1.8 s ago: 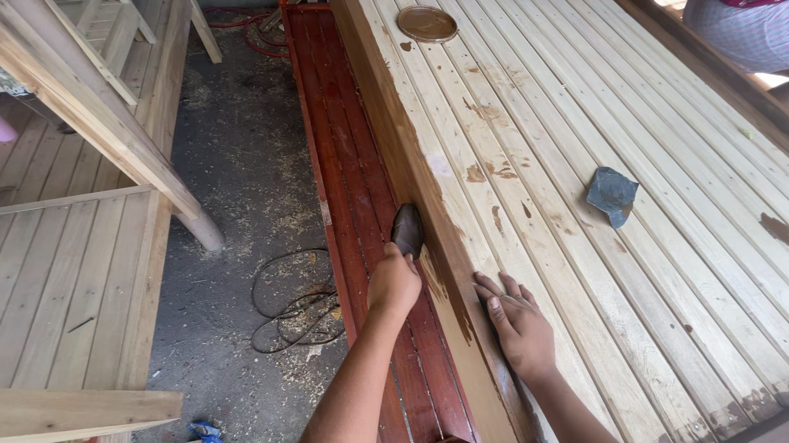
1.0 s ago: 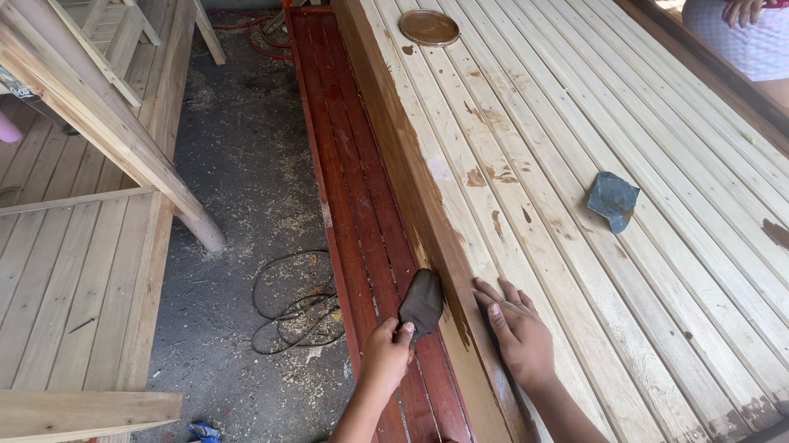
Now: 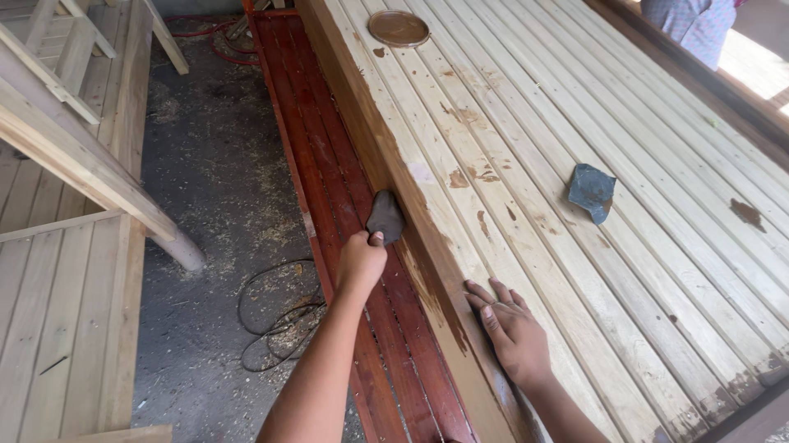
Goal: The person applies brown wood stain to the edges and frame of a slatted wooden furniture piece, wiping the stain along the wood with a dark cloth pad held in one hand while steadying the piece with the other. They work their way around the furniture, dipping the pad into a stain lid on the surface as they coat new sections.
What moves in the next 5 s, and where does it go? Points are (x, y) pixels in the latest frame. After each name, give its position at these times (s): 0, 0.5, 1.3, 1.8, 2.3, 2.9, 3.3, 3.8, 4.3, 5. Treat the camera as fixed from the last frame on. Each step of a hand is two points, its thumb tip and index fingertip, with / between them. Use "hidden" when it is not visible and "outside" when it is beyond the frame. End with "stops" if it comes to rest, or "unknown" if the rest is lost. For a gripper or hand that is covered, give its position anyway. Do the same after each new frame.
brush wrapped in dark cloth pad: (385, 220) (386, 222) (411, 279) (390, 229) (388, 221) (406, 276) (401, 318) (405, 268) (401, 265) (415, 291)
left hand: (380, 233)/(378, 249) (381, 236)/(381, 248) (407, 297)/(404, 304) (385, 242)/(380, 252) (383, 237)/(378, 246) (403, 295)/(396, 306) (407, 360)/(393, 336) (412, 297)/(408, 285) (405, 303)/(396, 286) (421, 325)/(414, 303)

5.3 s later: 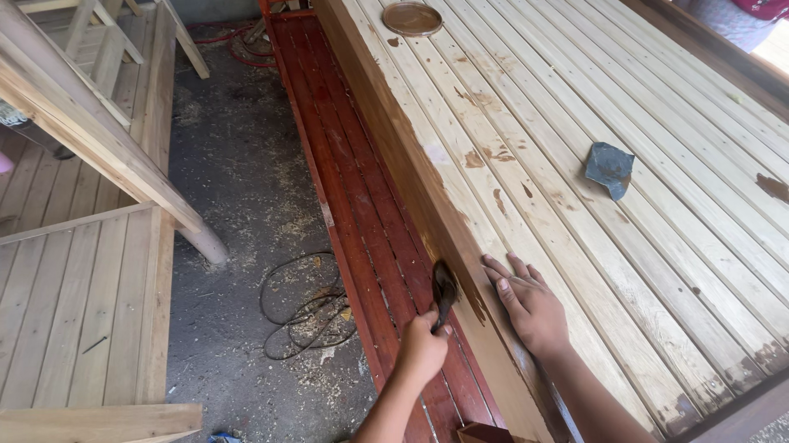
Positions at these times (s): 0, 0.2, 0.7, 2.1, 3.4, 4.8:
brush wrapped in dark cloth pad: (443, 293) (417, 250) (413, 243) (418, 248) (411, 328) (482, 351)
left hand: (447, 326)/(441, 311) (425, 276)/(421, 268) (416, 270)/(414, 261) (428, 276)/(423, 267) (421, 363)/(401, 359) (480, 389)/(471, 387)
right hand: (500, 280)/(488, 268) (503, 280)/(485, 266) (503, 277)/(484, 266) (503, 277)/(482, 266) (534, 325)/(507, 305) (536, 332)/(509, 309)

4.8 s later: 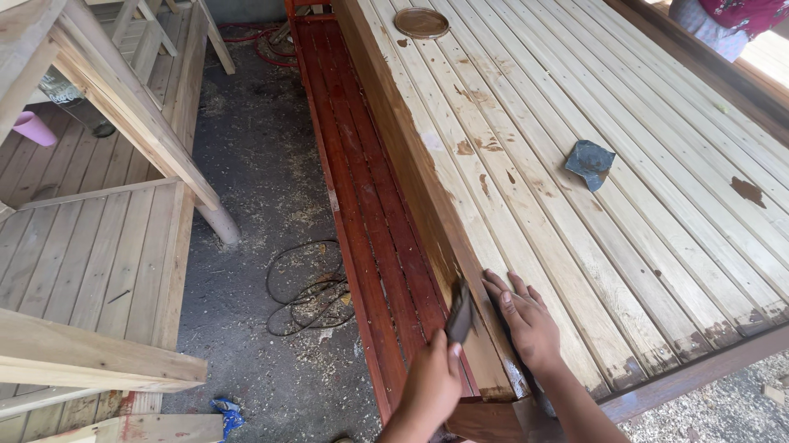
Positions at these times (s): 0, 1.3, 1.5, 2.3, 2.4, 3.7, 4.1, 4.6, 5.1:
brush wrapped in dark cloth pad: (459, 315) (468, 314) (434, 248) (444, 298) (458, 332) (437, 290) (400, 321) (437, 316) (421, 275)
left hand: (454, 347)/(447, 347) (462, 345)/(454, 346) (436, 265)/(428, 267) (441, 330)/(435, 328) (460, 366)/(452, 361) (436, 317)/(432, 315) (400, 345)/(381, 341) (440, 330)/(427, 334) (424, 290)/(405, 291)

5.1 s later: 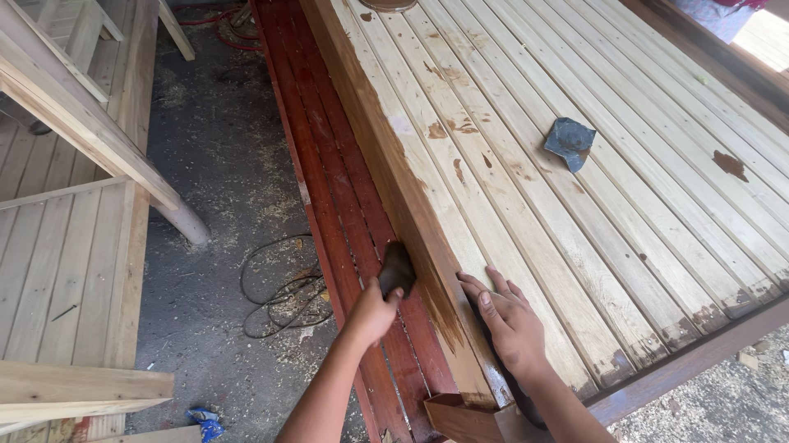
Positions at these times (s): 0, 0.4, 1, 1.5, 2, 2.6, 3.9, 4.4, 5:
brush wrapped in dark cloth pad: (396, 272) (394, 262) (421, 330) (428, 337) (395, 252) (401, 323) (407, 292) (408, 275) (399, 268)
left hand: (399, 288)/(380, 289) (399, 274)/(381, 269) (417, 361)/(403, 354) (435, 370)/(422, 340) (401, 279)/(396, 263) (395, 359)/(404, 345) (397, 314)/(398, 330) (399, 301)/(398, 317) (385, 285)/(382, 303)

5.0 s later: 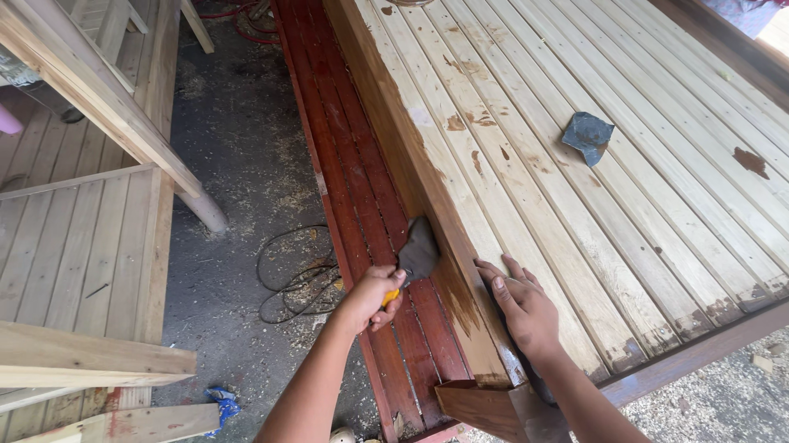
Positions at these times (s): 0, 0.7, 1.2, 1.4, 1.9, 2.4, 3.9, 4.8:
brush wrapped in dark cloth pad: (417, 255) (421, 254) (411, 283) (398, 227) (377, 121) (348, 36) outside outside
left hand: (403, 271)/(399, 288) (424, 280)/(418, 259) (381, 322)/(386, 287) (357, 268)/(377, 221) (330, 137)/(357, 105) (331, 55)/(323, 50) outside outside
right hand: (494, 278)/(479, 267) (495, 279)/(479, 266) (496, 277)/(476, 266) (495, 270)/(474, 266) (447, 154)/(451, 169) (434, 101)/(447, 102) (417, 79)/(437, 77) (415, 88)/(431, 97)

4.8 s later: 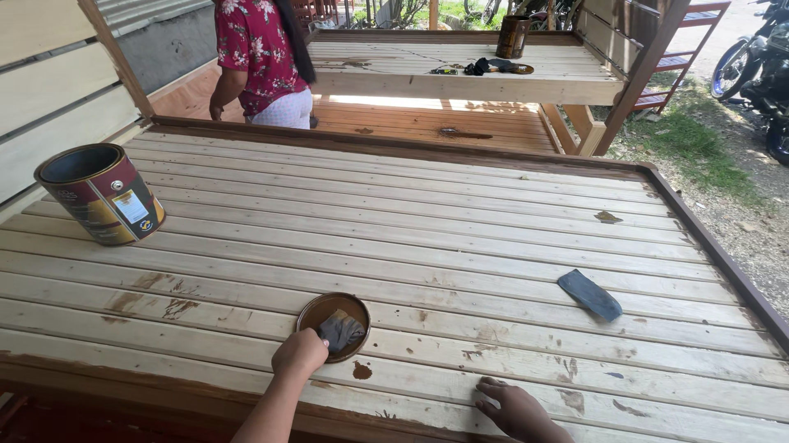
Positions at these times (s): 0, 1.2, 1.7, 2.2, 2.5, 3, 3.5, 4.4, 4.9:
brush wrapped in dark cloth pad: (339, 332) (354, 336) (341, 330) (497, 360) (688, 439) outside outside outside outside
left hand: (325, 342)/(315, 351) (336, 354)/(332, 355) (328, 353)/(336, 361) (488, 390)/(501, 404) outside outside outside outside outside
right hand: (478, 403)/(478, 386) (485, 424)/(488, 393) (511, 427)/(513, 400) (555, 433)/(547, 422) outside outside outside outside outside

